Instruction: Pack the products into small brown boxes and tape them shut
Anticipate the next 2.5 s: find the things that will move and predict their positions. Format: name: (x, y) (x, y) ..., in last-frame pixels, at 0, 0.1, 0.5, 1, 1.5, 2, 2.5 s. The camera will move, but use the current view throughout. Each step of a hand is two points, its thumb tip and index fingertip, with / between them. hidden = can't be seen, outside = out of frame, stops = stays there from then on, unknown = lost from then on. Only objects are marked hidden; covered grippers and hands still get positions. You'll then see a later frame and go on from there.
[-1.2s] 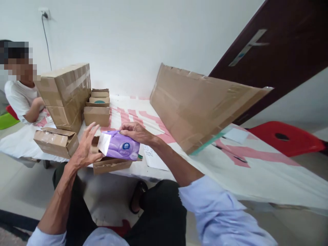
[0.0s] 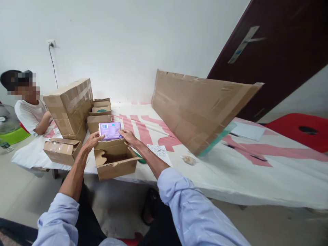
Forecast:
purple tissue pack: (110, 131) (110, 131) (109, 122) (104, 113) (102, 133) (104, 136) hidden
small brown cardboard box: (116, 161) (116, 161) (116, 161) (116, 161) (119, 159) (121, 155) (108, 139)
left hand: (107, 136)/(106, 136) (107, 136)/(107, 136) (105, 128)/(104, 122) (102, 123)/(96, 110) (101, 138)/(96, 132) (99, 143)/(98, 135) (103, 162)/(100, 162)
right hand: (115, 130)/(120, 135) (115, 130)/(119, 135) (116, 122)/(116, 121) (117, 131)/(118, 117) (126, 149)/(126, 151) (127, 147)/(127, 150) (116, 132)/(116, 130)

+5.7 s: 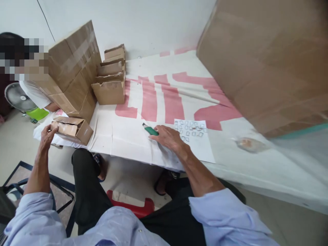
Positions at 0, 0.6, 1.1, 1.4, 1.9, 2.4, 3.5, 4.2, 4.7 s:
small brown box with clear tape: (78, 130) (99, 135) (117, 140) (118, 141) (125, 140) (132, 140) (126, 134) (128, 134) (131, 132)
green utility knife: (151, 131) (151, 129) (151, 133) (147, 137) hidden hidden hidden hidden hidden
right hand: (151, 136)/(154, 133) (153, 134)/(153, 130) (148, 124)/(150, 126) (133, 136)/(132, 129) (133, 145)/(131, 143) (141, 138)/(139, 130) (124, 139)/(123, 140) (123, 138)/(122, 140) (126, 136)/(125, 140)

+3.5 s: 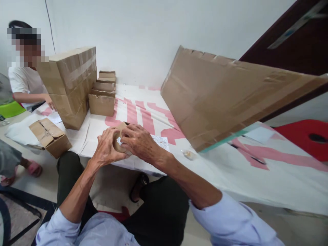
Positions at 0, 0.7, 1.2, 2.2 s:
small brown box with clear tape: (121, 139) (123, 138) (126, 137) (134, 136)
left hand: (127, 155)/(123, 135) (127, 155)/(124, 131) (128, 154)/(127, 129) (130, 149)/(126, 127)
right hand: (122, 141)/(120, 142) (121, 141)/(119, 142) (123, 139)/(122, 142) (143, 118)/(144, 124)

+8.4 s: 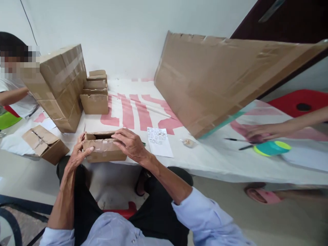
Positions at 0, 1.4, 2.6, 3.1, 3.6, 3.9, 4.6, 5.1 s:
small brown box with clear tape: (105, 147) (107, 151) hidden hidden (102, 137) (105, 141) (105, 144) (106, 144)
small roll of clear tape: (189, 143) (189, 143) (194, 134) (192, 135) (190, 136) (186, 142) (180, 143) (180, 143)
left hand: (94, 148)/(94, 142) (96, 141)/(96, 139) unknown
right hand: (115, 141)/(110, 139) (113, 163)/(109, 167) (199, 132)/(202, 133) (192, 132)/(198, 131) (188, 135)/(188, 139) (182, 142)/(186, 144) (123, 143)/(120, 135) (107, 139)/(105, 138)

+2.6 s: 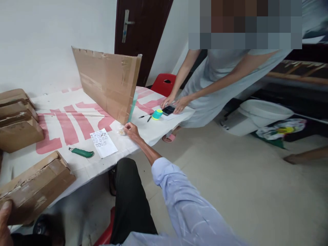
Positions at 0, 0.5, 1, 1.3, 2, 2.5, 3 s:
small brown box with clear tape: hidden hidden (37, 188) (42, 191) (44, 195) stops
small roll of clear tape: (122, 132) (123, 133) (121, 134) (122, 139) (112, 149) stops
right hand: (124, 129)/(126, 129) (122, 130)/(124, 128) (121, 134)/(122, 137) (121, 140)/(124, 140) (63, 182)/(54, 176) (41, 190)/(37, 190) (36, 189)/(35, 192)

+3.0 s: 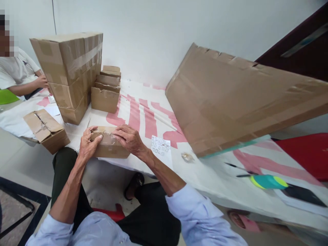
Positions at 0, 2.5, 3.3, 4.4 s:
small roll of clear tape: (188, 157) (185, 150) (119, 204) (101, 213)
left hand: (101, 136)/(100, 134) (163, 172)/(153, 144) (121, 214)/(122, 184) (101, 207)/(108, 189)
right hand: (114, 135)/(111, 136) (188, 148)/(196, 148) (129, 200)/(127, 198) (110, 226)/(108, 229)

